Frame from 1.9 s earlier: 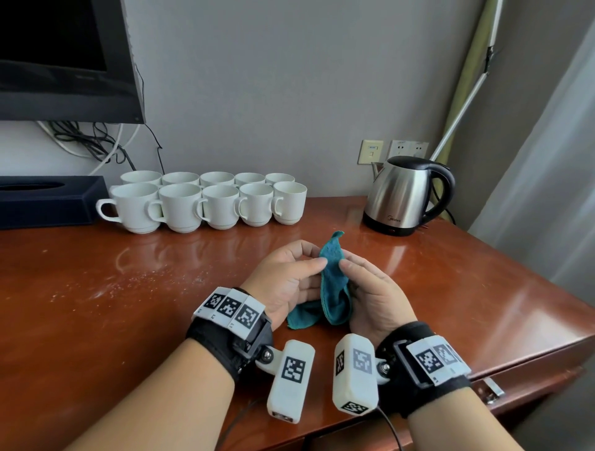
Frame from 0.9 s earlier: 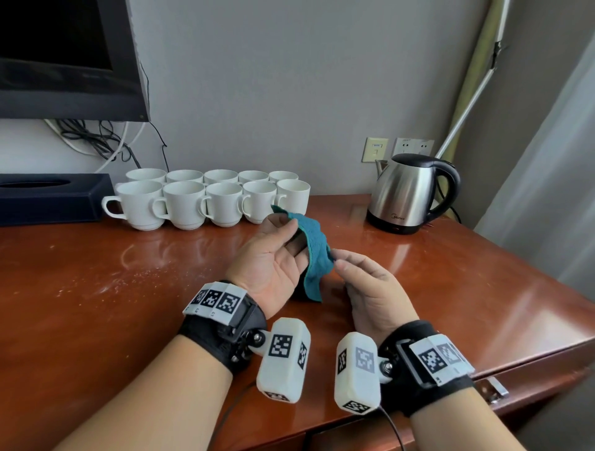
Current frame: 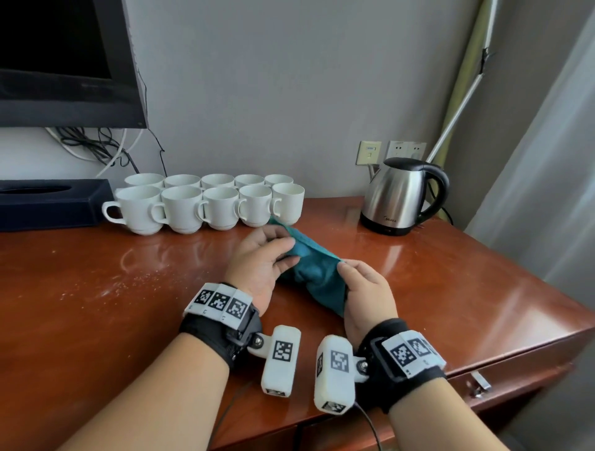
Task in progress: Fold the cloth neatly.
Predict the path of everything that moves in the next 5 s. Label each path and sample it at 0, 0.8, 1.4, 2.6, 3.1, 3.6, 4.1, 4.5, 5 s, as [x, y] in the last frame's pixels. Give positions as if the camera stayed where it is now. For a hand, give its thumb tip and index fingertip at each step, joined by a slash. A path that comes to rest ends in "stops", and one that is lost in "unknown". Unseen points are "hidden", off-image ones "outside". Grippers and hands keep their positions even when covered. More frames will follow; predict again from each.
teal cloth: [314, 267] [322, 221] [358, 216] [330, 288] [334, 295] [341, 292] [358, 239] [358, 229] [301, 260]
left hand: [289, 241]/[286, 235] [269, 169]/[260, 151] [292, 165]/[291, 152] [286, 269]/[282, 263] [291, 282]/[290, 274] [300, 263]/[295, 261] [349, 179]/[345, 174] [336, 182]/[340, 173] [315, 192]/[325, 183]
right hand: [335, 262]/[330, 266] [385, 191]/[392, 190] [421, 166]/[418, 165] [369, 272]/[369, 268] [374, 279]/[375, 274] [383, 258]/[383, 261] [421, 250]/[424, 249] [435, 252]/[435, 251] [312, 215]/[327, 209]

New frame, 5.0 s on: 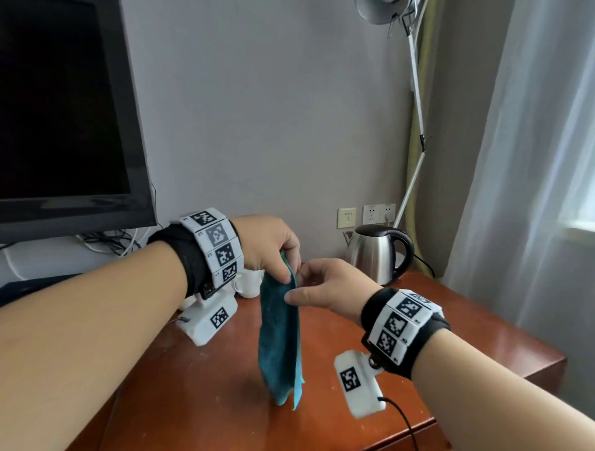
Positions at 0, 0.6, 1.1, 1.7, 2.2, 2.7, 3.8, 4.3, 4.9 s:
teal cloth: [280, 335] [262, 325] [253, 311] [267, 290] [264, 296] [256, 287] [269, 302] [285, 324] [310, 374]
left hand: [287, 280]/[293, 274] [274, 272]/[274, 262] [255, 257]/[257, 251] [237, 241]/[235, 236] [262, 235]/[255, 230] [270, 237]/[266, 230] [233, 265]/[226, 256] [239, 307]/[230, 295] [262, 359]/[254, 354]
right hand: [285, 298]/[298, 290] [268, 280]/[274, 280] [271, 310]/[282, 316] [310, 294]/[312, 297] [301, 310]/[307, 309] [262, 324]/[276, 331] [324, 303]/[329, 302] [346, 317]/[346, 312] [337, 336]/[336, 335]

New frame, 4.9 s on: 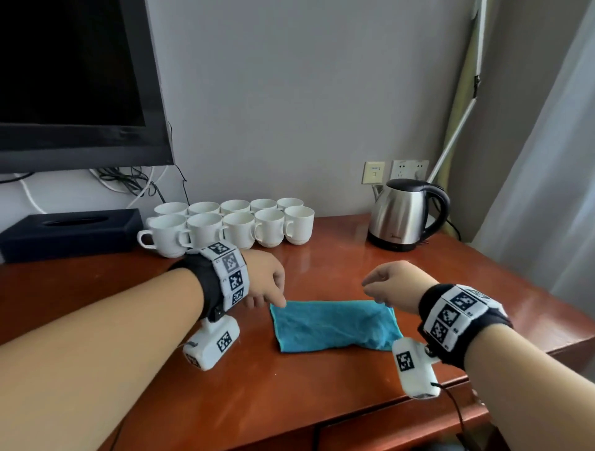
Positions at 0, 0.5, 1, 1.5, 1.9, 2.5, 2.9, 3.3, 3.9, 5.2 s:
teal cloth: [336, 325] [338, 327] [328, 329] [325, 325] [380, 315] [368, 326] [369, 328] [367, 328] [366, 325] [364, 312]
left hand: [286, 307]/[278, 301] [283, 343]/[285, 338] [273, 348]/[279, 339] [305, 290]/[316, 292] [361, 288]/[382, 278] [347, 297]/[347, 299] [347, 320]/[346, 309] [348, 298]/[342, 298] [356, 293]/[355, 290] [335, 307]/[334, 293]
right hand: [365, 291]/[363, 290] [366, 322]/[364, 321] [344, 309]/[346, 311] [341, 260]/[334, 300] [390, 277]/[394, 288] [387, 310]/[377, 302] [399, 314]/[389, 311] [382, 307]/[399, 321] [371, 317]/[373, 284] [373, 288]/[371, 273]

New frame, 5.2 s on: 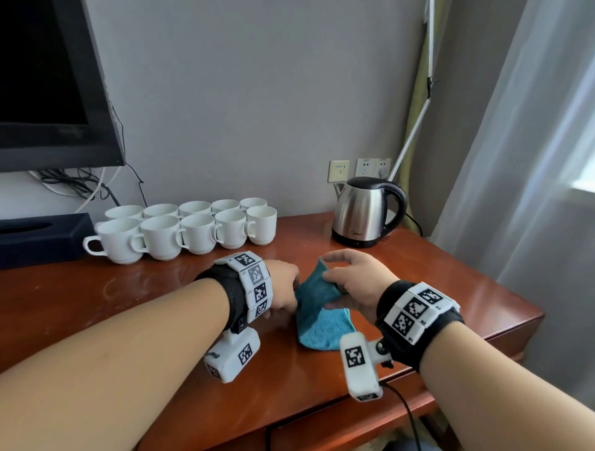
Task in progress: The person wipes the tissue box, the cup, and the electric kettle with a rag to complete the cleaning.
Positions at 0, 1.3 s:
teal cloth: [321, 310] [401, 266]
left hand: [292, 306]/[293, 292] [407, 304]/[403, 277]
right hand: [328, 285]/[327, 270] [417, 281]/[405, 277]

